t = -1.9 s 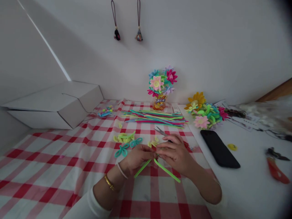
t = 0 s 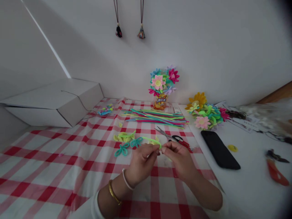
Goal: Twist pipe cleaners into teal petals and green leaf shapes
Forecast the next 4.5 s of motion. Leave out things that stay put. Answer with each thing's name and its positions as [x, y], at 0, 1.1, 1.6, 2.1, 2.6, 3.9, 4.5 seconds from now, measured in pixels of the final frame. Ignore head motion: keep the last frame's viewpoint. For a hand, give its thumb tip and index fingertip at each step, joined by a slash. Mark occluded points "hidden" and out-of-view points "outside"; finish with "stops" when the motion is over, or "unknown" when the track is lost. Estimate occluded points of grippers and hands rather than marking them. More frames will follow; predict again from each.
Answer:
lime green pipe cleaner leaf: [158, 144] [158, 146] [162, 156] [159, 150] [155, 148] [157, 148] [158, 154]
left hand: [158, 152]/[163, 149] [159, 149]/[157, 145] [162, 158]/[162, 155] [160, 149]/[156, 154] [151, 141]/[150, 146] [156, 146]/[154, 145] [158, 150]/[157, 151]
right hand: [162, 149]/[162, 152] [162, 146]/[160, 145] [162, 152]/[162, 149] [164, 147]/[165, 147] [158, 151]/[155, 150] [160, 150]/[159, 154] [160, 151]/[158, 150]

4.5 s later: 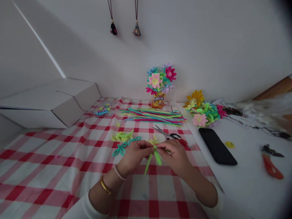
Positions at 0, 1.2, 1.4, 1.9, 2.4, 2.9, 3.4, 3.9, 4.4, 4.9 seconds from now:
lime green pipe cleaner leaf: [155, 153] [155, 151] [156, 149] [154, 149] [154, 146] [154, 145] [155, 145] [155, 145] [154, 142] [156, 146]
left hand: [156, 149]/[155, 150] [155, 144]/[151, 144] [154, 144]/[152, 144] [151, 141]/[148, 141] [151, 140]/[147, 140] [151, 141]/[147, 141] [154, 144]/[151, 143] [154, 146]/[152, 145] [152, 142]/[149, 143] [157, 147]/[155, 152]
right hand: [158, 149]/[156, 148] [158, 156]/[155, 153] [159, 155]/[156, 152] [157, 154]/[154, 147] [159, 152]/[159, 145] [159, 153]/[157, 150] [158, 152]/[158, 149] [161, 150]/[160, 148] [157, 150]/[156, 146] [160, 145]/[160, 145]

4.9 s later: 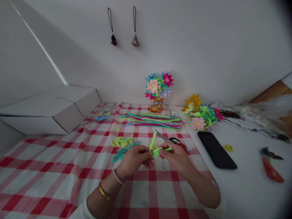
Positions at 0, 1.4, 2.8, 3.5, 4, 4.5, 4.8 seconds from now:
lime green pipe cleaner leaf: [155, 151] [155, 152] [153, 156] [152, 155] [152, 158] [151, 159] [154, 159]
left hand: [156, 152]/[154, 157] [154, 152]/[154, 154] [157, 157]/[154, 158] [155, 157]/[155, 158] [154, 157]/[155, 157] [153, 158]/[154, 158] [155, 161]/[155, 162]
right hand: [159, 150]/[159, 149] [159, 153]/[160, 153] [158, 159]/[155, 161] [157, 159]/[151, 154] [159, 157]/[153, 156] [159, 159]/[155, 161] [159, 162]/[160, 169]

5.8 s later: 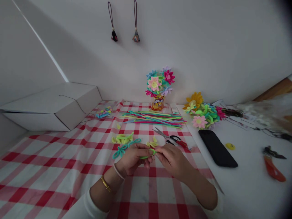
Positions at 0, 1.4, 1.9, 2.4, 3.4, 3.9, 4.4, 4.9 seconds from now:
lime green pipe cleaner leaf: [152, 153] [153, 155] [154, 159] [156, 157] [154, 155] [154, 150] stops
left hand: [153, 152]/[154, 153] [156, 154]/[154, 157] [158, 161]/[157, 164] [158, 160]/[159, 160] [158, 159]/[159, 160] [156, 152]/[156, 152] [154, 149]/[153, 151] [155, 152]/[154, 153]
right hand: [159, 154]/[154, 153] [157, 158]/[156, 158] [161, 164]/[163, 171] [161, 160]/[164, 164] [159, 154]/[162, 163] [159, 154]/[157, 155] [159, 156]/[156, 147] [158, 154]/[158, 151]

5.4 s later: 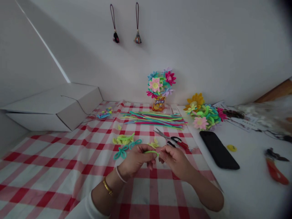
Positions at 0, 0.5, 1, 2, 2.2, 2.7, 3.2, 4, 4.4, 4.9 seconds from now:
lime green pipe cleaner leaf: [154, 153] [155, 148] [154, 148] [154, 145] [154, 147] [159, 148] [162, 151] stops
left hand: [158, 154]/[156, 155] [152, 146]/[153, 143] [152, 143]/[151, 140] [154, 148]/[153, 148] [156, 152]/[154, 152] [160, 158]/[159, 159] [157, 156]/[157, 157] [159, 158]/[156, 160] [159, 158]/[156, 159] [159, 156]/[157, 157]
right hand: [160, 153]/[159, 157] [161, 151]/[159, 148] [159, 154]/[158, 152] [158, 152]/[160, 155] [158, 154]/[158, 154] [161, 153]/[159, 151] [160, 159]/[158, 153] [162, 155]/[162, 152] [162, 152]/[162, 151] [163, 148]/[163, 149]

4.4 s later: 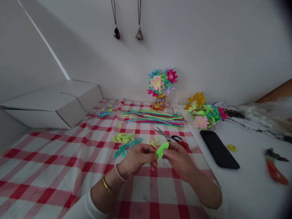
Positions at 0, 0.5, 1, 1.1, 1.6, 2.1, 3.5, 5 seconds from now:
left hand: [159, 156]/[157, 157] [160, 155]/[157, 156] [160, 156]/[156, 155] [160, 155]/[155, 153] [160, 159]/[158, 156] [158, 149]/[156, 155] [159, 154]/[157, 155] [159, 154]/[157, 155]
right hand: [163, 151]/[163, 150] [164, 146]/[164, 148] [160, 151]/[163, 156] [160, 150]/[162, 154] [162, 146]/[163, 150] [161, 149]/[162, 149] [167, 143]/[165, 144] [166, 143]/[165, 145]

